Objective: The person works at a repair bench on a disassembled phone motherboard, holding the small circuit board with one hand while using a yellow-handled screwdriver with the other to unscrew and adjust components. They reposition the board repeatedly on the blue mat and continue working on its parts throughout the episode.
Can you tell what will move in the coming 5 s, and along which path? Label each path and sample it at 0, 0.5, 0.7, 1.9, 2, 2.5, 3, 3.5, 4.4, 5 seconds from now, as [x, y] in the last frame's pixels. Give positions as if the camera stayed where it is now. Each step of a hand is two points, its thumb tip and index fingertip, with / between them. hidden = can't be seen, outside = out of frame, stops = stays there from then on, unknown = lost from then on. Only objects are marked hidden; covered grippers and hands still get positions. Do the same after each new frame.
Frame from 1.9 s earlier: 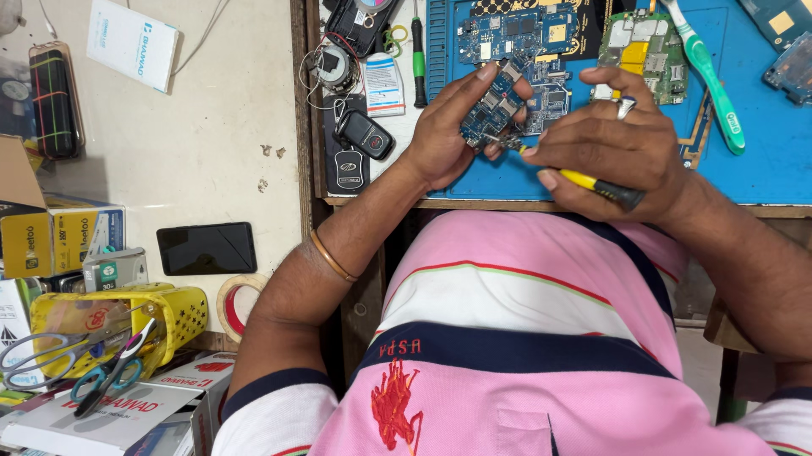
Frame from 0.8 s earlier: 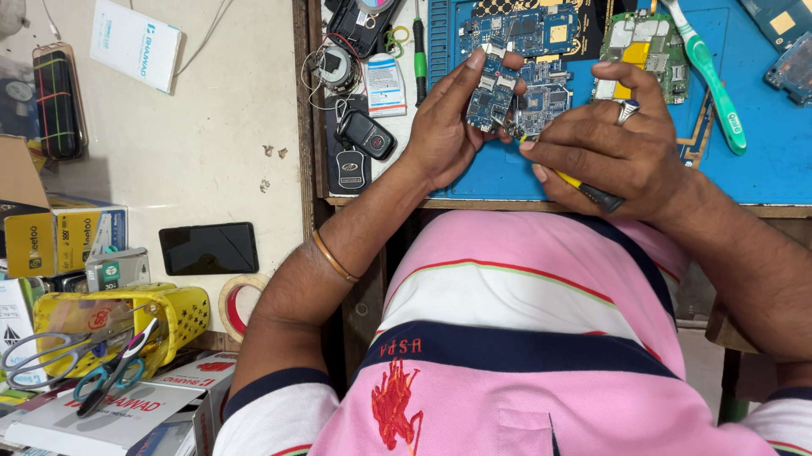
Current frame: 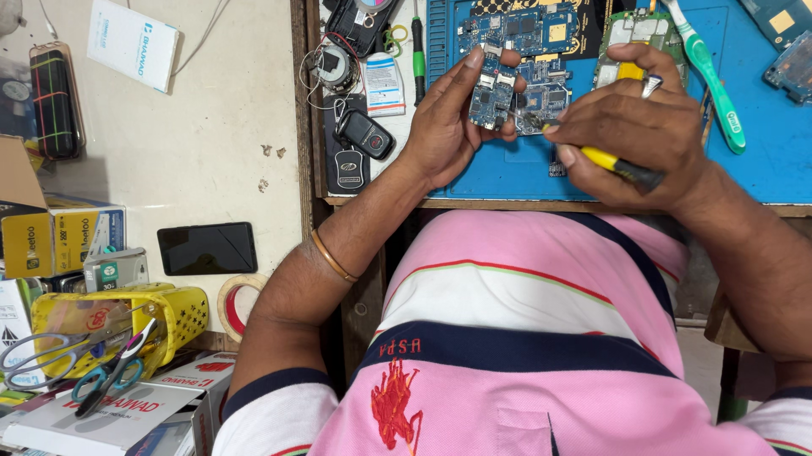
small blue phone motherboard: [492, 92] [421, 80] [384, 120] [198, 298] [204, 296] [199, 301] [220, 255] [250, 238] [264, 246] [245, 286]
yellow-handled screwdriver: [596, 156] [497, 94] [424, 138] [212, 326] [221, 326] [232, 346] [270, 306] [303, 285] [311, 288] [323, 318]
left hand: [470, 56]/[513, 57] [389, 61]/[437, 53] [357, 98]/[399, 81] [186, 276]/[228, 260] [190, 273]/[231, 257] [174, 271]/[219, 278] [194, 225]/[240, 230] [229, 206]/[274, 206] [244, 211]/[286, 213] [225, 269]/[267, 259]
right hand: [564, 145]/[559, 143] [468, 115]/[465, 100] [407, 145]/[396, 140] [210, 332]/[190, 331] [218, 330]/[198, 328] [219, 343]/[203, 329] [259, 302]/[237, 273] [291, 274]/[260, 252] [302, 278]/[271, 262] [306, 310]/[292, 293]

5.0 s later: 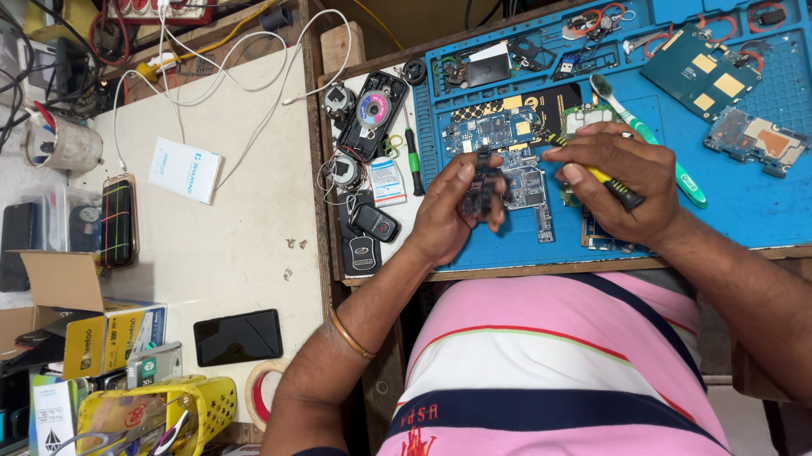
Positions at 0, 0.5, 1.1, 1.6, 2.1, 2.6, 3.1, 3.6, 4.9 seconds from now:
small blue phone motherboard: [480, 187] [477, 206] [452, 206] [462, 213] [458, 215] [504, 248] [536, 283] [539, 285] [519, 277]
yellow-handled screwdriver: [591, 170] [545, 199] [548, 218] [542, 215] [549, 208] [539, 253] [577, 268] [579, 267] [554, 269]
left hand: [470, 167]/[499, 161] [498, 215]/[488, 193] [435, 179]/[453, 181] [451, 187]/[464, 187] [448, 188]/[461, 190] [496, 245]/[502, 231] [540, 318]/[517, 241] [542, 322]/[519, 237] [520, 318]/[497, 236]
right hand: [570, 169]/[555, 156] [520, 209]/[513, 192] [529, 222]/[512, 195] [524, 218]/[510, 196] [531, 210]/[520, 187] [520, 264]/[517, 248] [552, 270]/[554, 269] [555, 271]/[555, 270] [540, 315]/[525, 252]

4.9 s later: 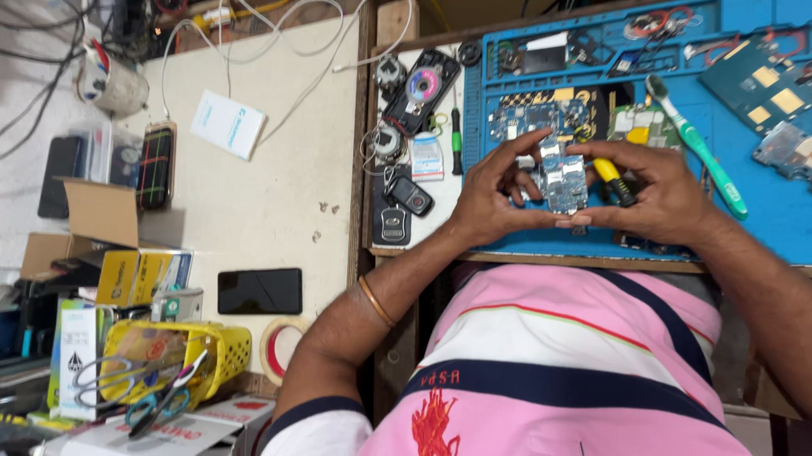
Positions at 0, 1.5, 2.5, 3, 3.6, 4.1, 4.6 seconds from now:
small blue phone motherboard: [563, 179] [561, 158] [559, 161] [556, 166] [549, 165] [541, 164] [542, 167]
yellow-handled screwdriver: [605, 170] [594, 148] [592, 149] [589, 153] [582, 152] [570, 155] [572, 158]
left hand: [556, 227]/[545, 131] [552, 209]/[546, 114] [545, 217]/[547, 120] [542, 221]/[546, 125] [538, 220]/[535, 123] [530, 220]/[528, 122] [528, 223]/[530, 125]
right hand: [581, 223]/[574, 150] [576, 207]/[572, 135] [575, 209]/[566, 141] [570, 211]/[564, 148] [566, 210]/[558, 141] [557, 212]/[546, 143] [558, 213]/[548, 148]

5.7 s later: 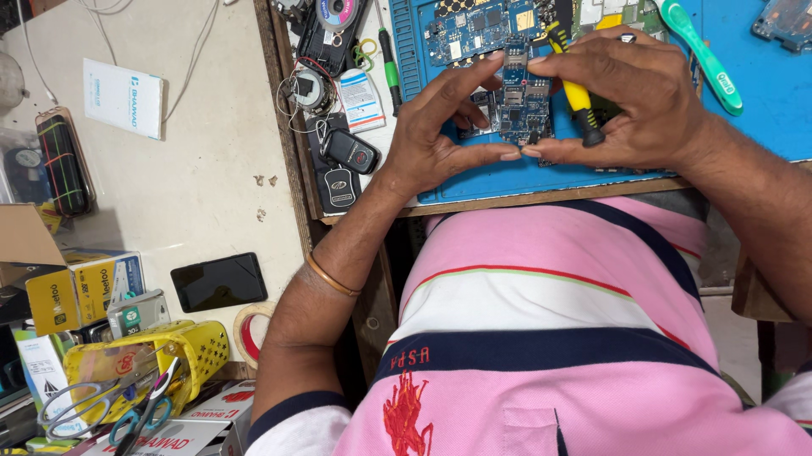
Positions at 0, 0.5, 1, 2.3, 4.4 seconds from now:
small blue phone motherboard: [523, 101] [498, 90] [489, 104] hidden hidden
yellow-handled screwdriver: [574, 89] [544, 76] [528, 90] [577, 75] [508, 5]
left hand: [512, 169]/[495, 59] [491, 160]/[467, 32] [484, 172]/[463, 40] [401, 275]/[366, 306] unknown
right hand: [534, 161]/[535, 66] [517, 147]/[504, 58] [515, 160]/[493, 73] [543, 122]/[538, 100] [632, 259]/[558, 228]

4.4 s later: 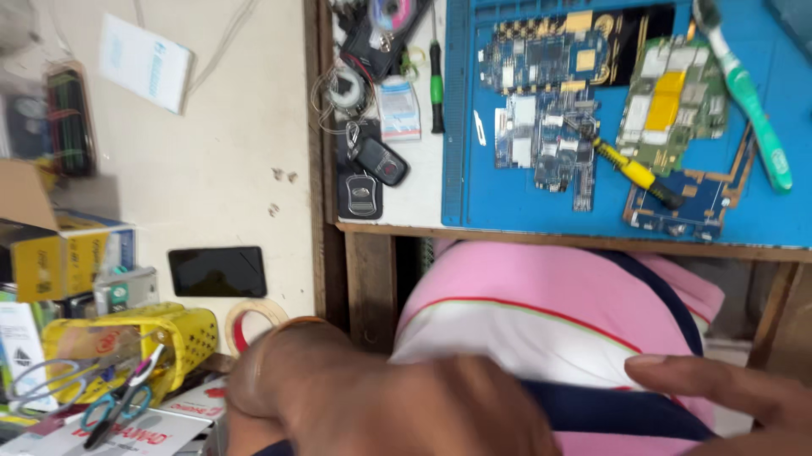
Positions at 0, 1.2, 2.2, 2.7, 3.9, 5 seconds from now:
small blue phone motherboard: hidden [588, 181] [571, 211] [574, 214] [617, 244] [572, 196]
yellow-handled screwdriver: [628, 167] [676, 215] [708, 205] [726, 204] [661, 260] [715, 286]
right hand: outside [660, 226]/[674, 197] [685, 208]/[705, 177] [701, 206]/[718, 175] [630, 259]/[628, 233] [658, 272]/[676, 233]

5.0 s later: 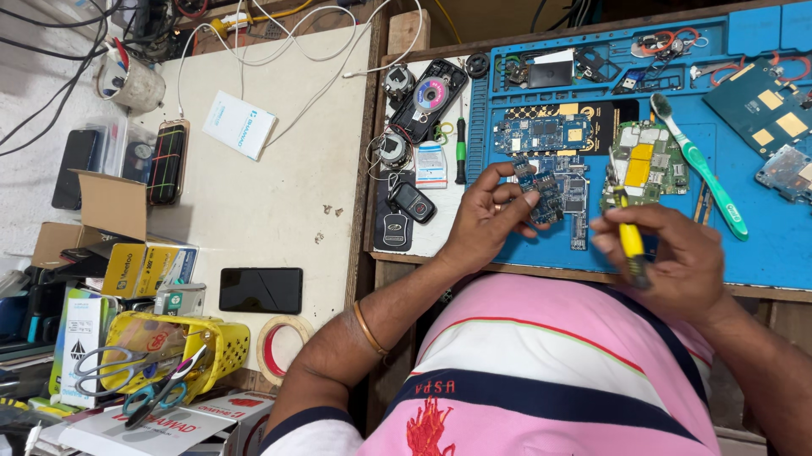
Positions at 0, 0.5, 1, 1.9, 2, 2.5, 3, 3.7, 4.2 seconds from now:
small blue phone motherboard: [542, 198] [555, 209] [562, 218] [556, 211] [553, 207] [541, 200] [558, 253] [558, 231] [557, 224]
yellow-handled screwdriver: [629, 236] [670, 251] [639, 257] [633, 258] [631, 262] [648, 252] [650, 236] [658, 230] [662, 227]
left hand: [532, 199]/[529, 171] [547, 222]/[549, 162] [550, 229]/[557, 181] [549, 247]/[540, 165] [548, 244]/[537, 162] [527, 234]/[536, 160] [525, 263]/[585, 234] [533, 245]/[563, 201] [545, 255]/[556, 209]
right hand: [603, 246]/[611, 214] [626, 242]/[635, 232] [600, 243]/[600, 223] [594, 247]/[591, 229] [594, 250]/[590, 232] [609, 238]/[600, 224] [602, 236]/[615, 201] [607, 236]/[622, 212] [609, 233]/[626, 207]

